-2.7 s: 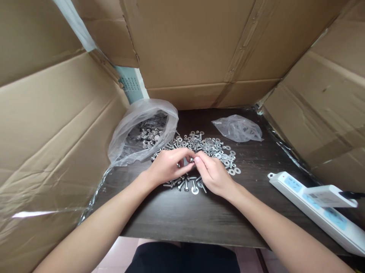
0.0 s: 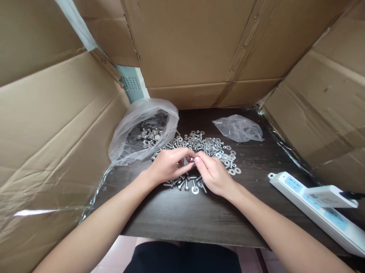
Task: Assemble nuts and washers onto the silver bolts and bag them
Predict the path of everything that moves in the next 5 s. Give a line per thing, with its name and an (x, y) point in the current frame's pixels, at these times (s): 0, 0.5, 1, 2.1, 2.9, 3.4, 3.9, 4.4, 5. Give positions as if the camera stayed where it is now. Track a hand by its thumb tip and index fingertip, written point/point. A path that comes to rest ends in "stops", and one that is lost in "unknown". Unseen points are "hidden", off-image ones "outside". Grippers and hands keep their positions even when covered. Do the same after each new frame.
right hand: (196, 158)/(196, 167) (195, 159)/(190, 163) (197, 158)/(193, 163) (197, 157)/(194, 157) (197, 156)/(194, 162) (198, 157)/(194, 163) (197, 157)/(195, 162) (197, 158)/(194, 160) (197, 158)/(193, 160)

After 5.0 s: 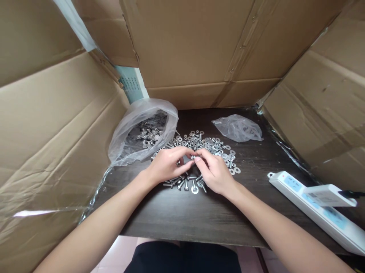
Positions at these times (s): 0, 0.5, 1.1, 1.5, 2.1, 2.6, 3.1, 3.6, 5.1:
right hand: (197, 157)/(193, 159) (198, 157)/(196, 163) (196, 159)/(195, 165) (195, 160)/(194, 165) (195, 159)/(195, 166) (195, 161)/(195, 167) (194, 161)/(194, 166) (194, 161)/(196, 168) (196, 158)/(194, 160)

